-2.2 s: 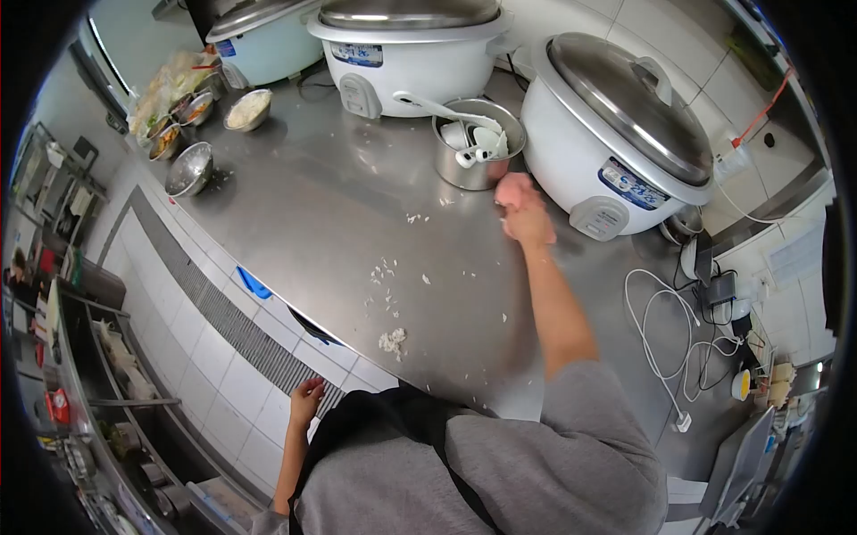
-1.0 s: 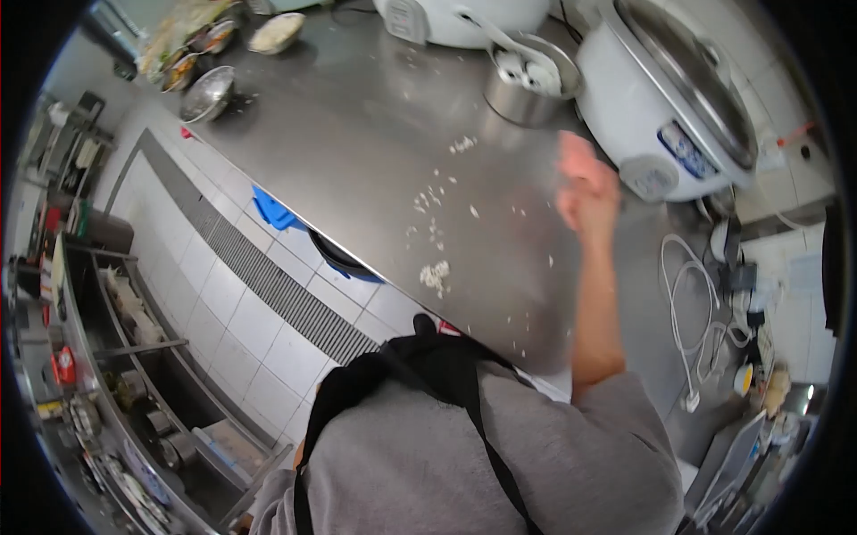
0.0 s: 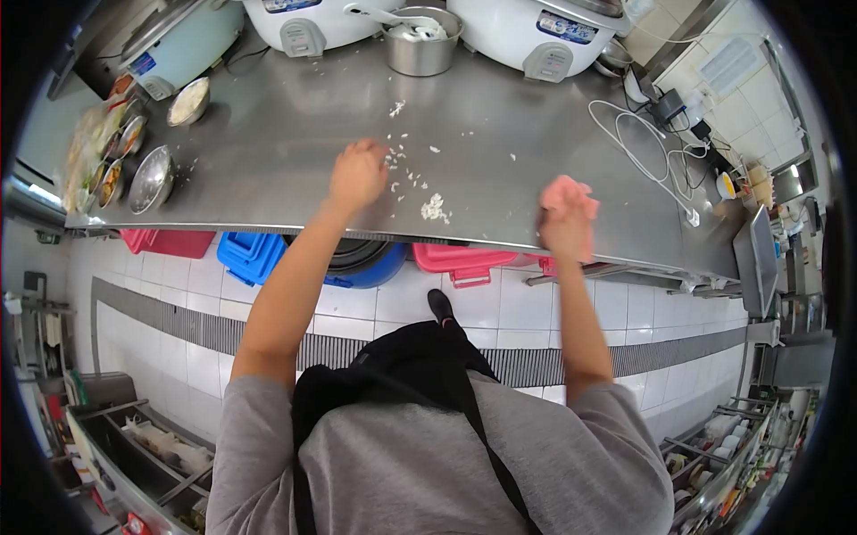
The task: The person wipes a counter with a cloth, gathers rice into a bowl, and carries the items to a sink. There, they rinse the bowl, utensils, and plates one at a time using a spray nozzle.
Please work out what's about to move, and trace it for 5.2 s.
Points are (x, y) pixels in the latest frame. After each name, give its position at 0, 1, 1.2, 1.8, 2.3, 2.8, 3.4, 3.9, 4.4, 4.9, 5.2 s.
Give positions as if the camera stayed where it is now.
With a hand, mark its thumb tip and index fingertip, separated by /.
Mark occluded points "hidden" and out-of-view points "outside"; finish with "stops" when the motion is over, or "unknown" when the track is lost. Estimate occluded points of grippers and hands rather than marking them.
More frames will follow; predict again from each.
pink cloth: (569, 205) (456, 130) (538, 97) (461, 81) (360, 34) (369, 44) (332, 80) (344, 53) (262, 70) (200, 129) (189, 133)
steel bowl with rice scraps: (151, 181) (151, 181) (151, 181) (151, 181) (151, 181) (151, 181) (151, 181) (151, 181) (151, 181) (145, 179) (139, 231)
left hand: (374, 167)/(386, 141) (337, 165)/(341, 155) (330, 155)/(336, 145) (270, 205)/(274, 192) (273, 195)/(277, 178) (245, 275)/(244, 262) (231, 255)/(230, 243) (224, 285)/(223, 274) (223, 314)/(220, 307) (141, 204)/(147, 209) (130, 263)/(133, 259)
right hand: (553, 206)/(566, 189) (467, 137)/(467, 126) (530, 107)/(530, 99) (445, 89)/(450, 68) (362, 42)/(359, 29) (362, 45)/(373, 43) (346, 72)/(342, 60) (340, 54)/(344, 43) (259, 71)/(256, 61) (209, 122)/(197, 119) (190, 136)/(185, 127)

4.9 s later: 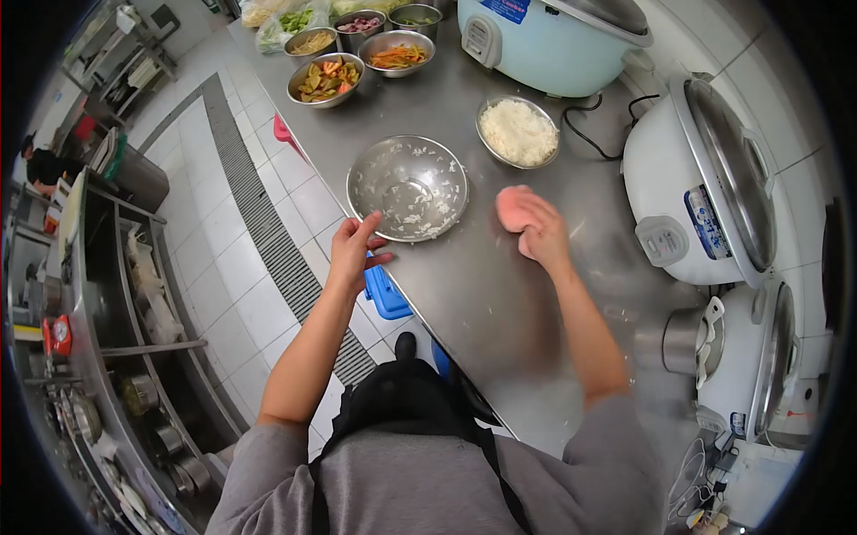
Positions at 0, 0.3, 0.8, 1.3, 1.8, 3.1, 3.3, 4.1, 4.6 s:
pink cloth: (518, 210) (493, 176) (457, 260) (636, 320) (496, 399) (589, 467) (575, 466) (625, 434) (569, 443)
steel bowl with rice scraps: (407, 189) (344, 251) (396, 337) (452, 384) (466, 408) (519, 462) (516, 459) (503, 447) (504, 447)
small bowl of white rice: (518, 131) (518, 131) (497, 95) stops
left hand: (375, 220)/(375, 225) (297, 271)/(303, 263) (358, 344)/(361, 340) (418, 384)/(418, 383) (435, 409)/(434, 407) (494, 452)/(498, 448) (493, 452)/(498, 447) (473, 443)/(476, 438) (475, 443)/(477, 440)
right hand: (535, 217)/(528, 196) (491, 182)/(494, 160) (459, 270)/(443, 267) (634, 335)/(632, 320) (505, 407)/(506, 392) (578, 469)/(591, 465) (575, 472)/(592, 466) (609, 437)/(623, 430) (576, 450)/(578, 438)

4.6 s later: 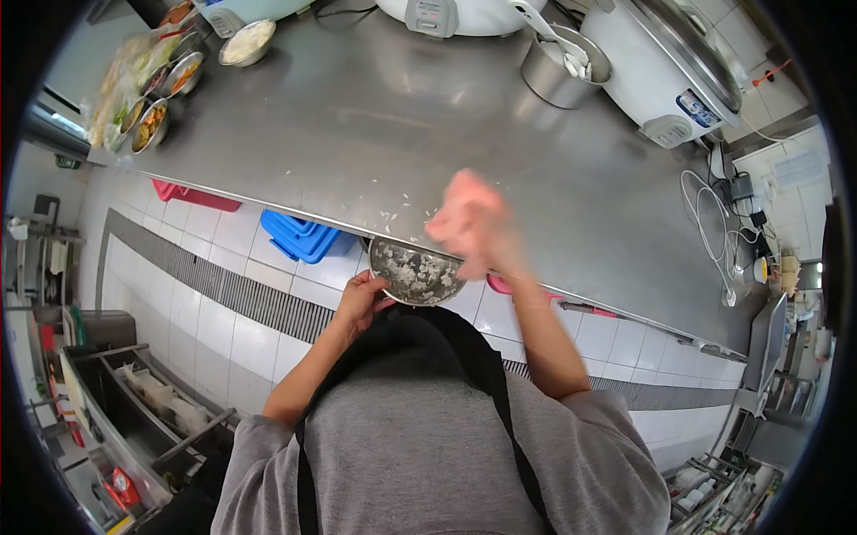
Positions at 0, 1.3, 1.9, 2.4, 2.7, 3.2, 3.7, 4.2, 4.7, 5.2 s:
pink cloth: (463, 209) (376, 157) (290, 128) (230, 106) (198, 135) (165, 147) (184, 166) (139, 226) (97, 118) (305, 121)
steel bowl with rice scraps: (418, 267) (349, 255) (283, 232) (226, 213) (216, 209) (187, 198) (204, 209) (226, 260) (206, 258) (195, 246)
left hand: (388, 282)/(387, 278) (327, 281)/(326, 278) (269, 259)/(264, 262) (218, 243)/(216, 243) (207, 236)/(203, 237) (183, 223)/(181, 221) (195, 234)/(193, 234) (218, 280)/(219, 276) (200, 287)/(199, 284) (189, 278)/(189, 276)
right hand: (474, 209)/(474, 201) (369, 174)/(358, 161) (289, 146)/(278, 136) (230, 116)/(228, 109) (199, 136)/(193, 130) (170, 155)/(166, 156) (193, 177)/(184, 168) (138, 222)/(135, 219) (103, 93)/(101, 95) (299, 98)/(326, 71)

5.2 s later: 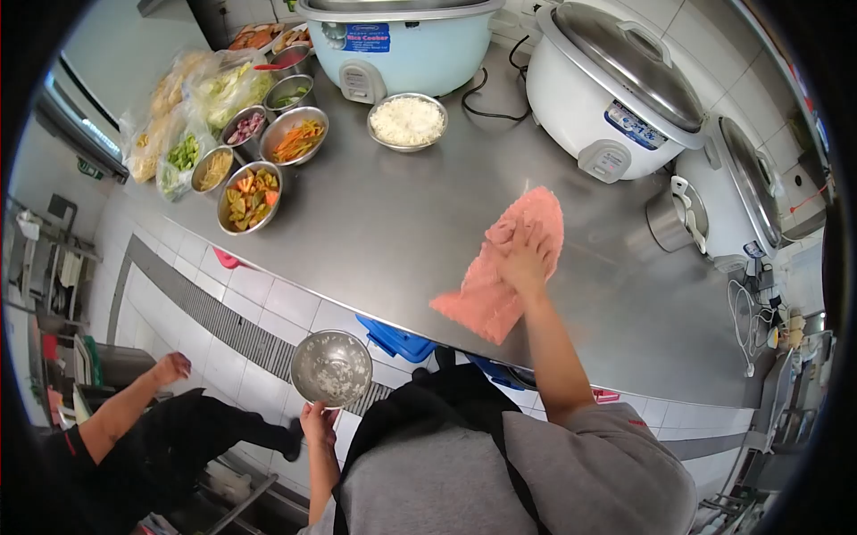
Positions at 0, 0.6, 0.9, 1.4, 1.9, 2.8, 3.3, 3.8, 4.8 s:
pink cloth: (505, 265) (487, 113) (496, 139) (369, 273) (656, 413) (727, 393) (729, 351) (656, 219) (676, 250)
steel bowl with rice scraps: (331, 368) (319, 272) (330, 188) (335, 180) stops
steel pot with white rice paddles: (676, 217) (676, 217) (676, 217) (676, 217) (676, 217) (679, 218) (658, 269) (589, 345) (579, 386)
left hand: (322, 402)/(319, 397) (307, 325)/(299, 311) (311, 227)/(312, 225) (384, 287)/(387, 288) (535, 333)/(531, 332) (670, 210)/(662, 210) (635, 284)/(633, 284) (575, 395)/(571, 390) (558, 441)/(558, 441)
right hand: (501, 237)/(528, 212) (490, 82)/(492, 75) (489, 140)/(485, 126) (378, 318)/(358, 274) (667, 409)/(666, 412) (726, 383)/(733, 378) (721, 336)/(731, 328) (670, 187)/(674, 186) (702, 218)/(695, 213)

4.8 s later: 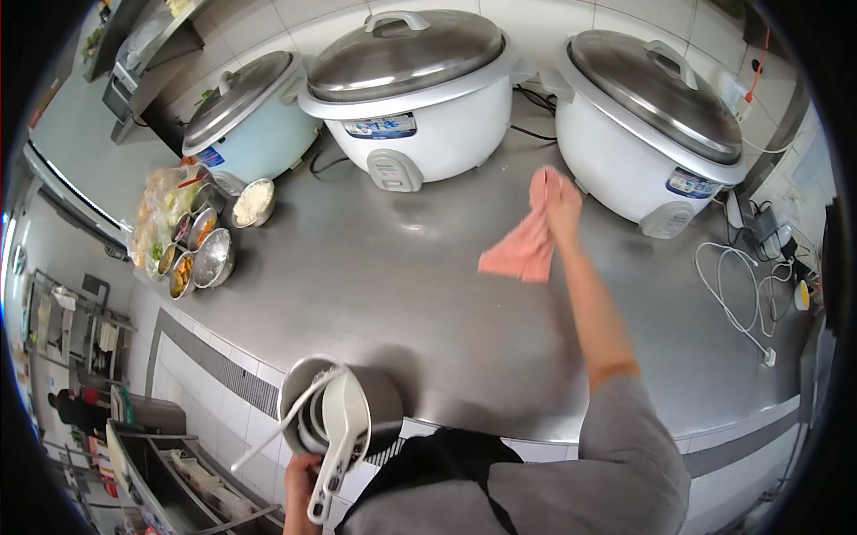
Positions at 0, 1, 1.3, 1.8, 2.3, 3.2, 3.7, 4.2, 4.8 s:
pink cloth: (528, 234) (352, 384) (466, 250) (283, 381) (559, 420) (582, 271) (592, 425) (561, 450) (687, 334)
steel pot with white rice paddles: (337, 408) (224, 485) (242, 499) (236, 495) (272, 430) (340, 326) (340, 318) (349, 317) (355, 325)
left hand: (313, 456)/(315, 456) (230, 526)/(237, 529) outside outside/(243, 534) (255, 468)/(257, 472) (296, 350)/(296, 356) (302, 334)/(304, 335) (303, 330)/(302, 335) (306, 340)/(304, 345)
right hand: (551, 176)/(551, 173) (350, 386)/(343, 366) (444, 248)/(451, 227) (293, 411)/(277, 392) (557, 432)/(572, 412) (561, 272)/(569, 249) (568, 441)/(587, 427) (563, 459)/(568, 441) (679, 335)/(695, 324)

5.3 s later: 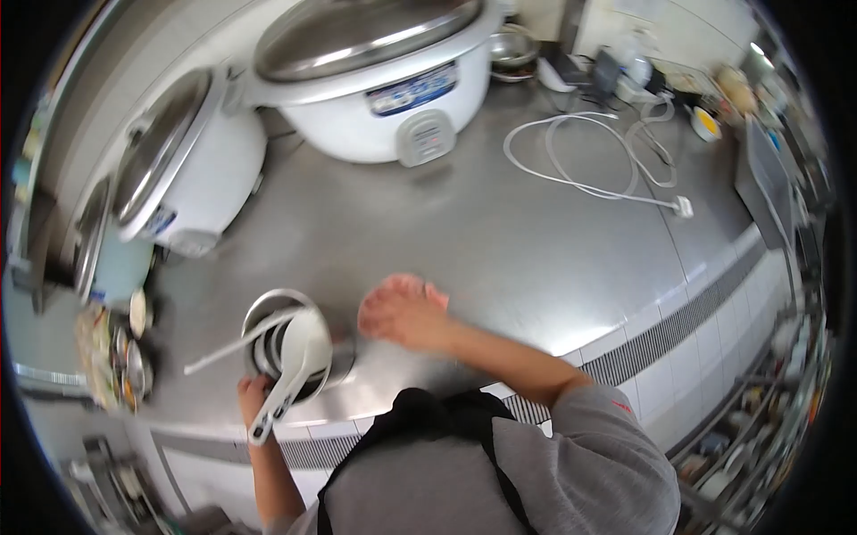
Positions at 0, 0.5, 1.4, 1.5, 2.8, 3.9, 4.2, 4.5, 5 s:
pink cloth: (399, 302) (338, 309) (267, 210) (264, 210) (370, 380) (728, 209) (754, 223) hidden hidden
steel pot with white rice paddles: (297, 346) (299, 400) (233, 392) (232, 393) (227, 401) (719, 309) (755, 292) (772, 303) (797, 272)
left hand: (266, 381)/(269, 383) (284, 439)/(283, 435) (221, 421)/(221, 415) (222, 422)/(221, 417) (210, 445)/(216, 448) (710, 321)/(708, 313) (748, 285)/(750, 283) (767, 295)/(767, 292) (795, 267)/(795, 265)
right hand: (392, 323)/(378, 310) (346, 272)/(343, 255) (235, 237)/(236, 213) (233, 233)/(234, 209) (355, 408)/(345, 388) (731, 231)/(733, 215) (773, 305)/(775, 298) (754, 400)/(753, 403) (795, 308)/(794, 309)

